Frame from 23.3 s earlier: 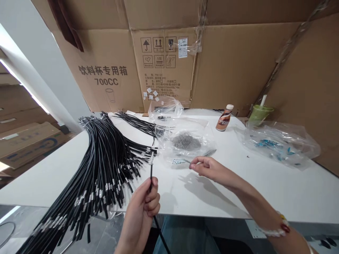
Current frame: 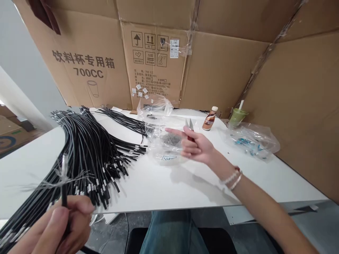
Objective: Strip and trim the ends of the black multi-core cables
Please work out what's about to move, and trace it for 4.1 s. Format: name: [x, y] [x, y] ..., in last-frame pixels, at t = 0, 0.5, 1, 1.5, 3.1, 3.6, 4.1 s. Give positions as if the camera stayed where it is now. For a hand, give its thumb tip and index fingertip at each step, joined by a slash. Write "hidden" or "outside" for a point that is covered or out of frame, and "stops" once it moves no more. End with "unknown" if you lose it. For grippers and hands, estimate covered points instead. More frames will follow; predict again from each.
black multi-core cable with frayed end: hidden [125, 201] [149, 206] [148, 212] [152, 228] [156, 236] [162, 224]
red-handled thread snips: [190, 133] [202, 178] [200, 185] [191, 208] [196, 224] outside [200, 232]
right hand: [181, 127]/[165, 132] [194, 170]/[163, 167] [194, 177]/[166, 164] [178, 208]/[160, 167] [191, 231]/[165, 173] outside/[160, 185] [187, 233]/[175, 166]

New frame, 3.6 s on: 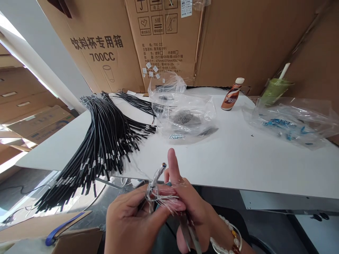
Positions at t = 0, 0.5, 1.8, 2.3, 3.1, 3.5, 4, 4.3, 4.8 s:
black multi-core cable with frayed end: [145, 200] [153, 191] [169, 103] [165, 152] [159, 159] [153, 167] [151, 172] stops
red-handled thread snips: [188, 227] [189, 204] [244, 182] [243, 177] [224, 187] [226, 178] [223, 183] [221, 182] [204, 195]
left hand: [175, 195]/[172, 203] [177, 181]/[178, 188] [179, 91]/[179, 98] [190, 145]/[190, 145] [176, 149]/[176, 150] [176, 154]/[179, 158] [178, 159]/[180, 161] [177, 158]/[178, 160] [176, 156]/[175, 163]
right hand: outside/[157, 159] [172, 203]/[174, 142] [253, 165]/[212, 139] [254, 165]/[202, 142] [229, 183]/[186, 149] [234, 163]/[185, 151] [233, 176]/[181, 153] [226, 178]/[181, 150] [186, 189]/[179, 150]

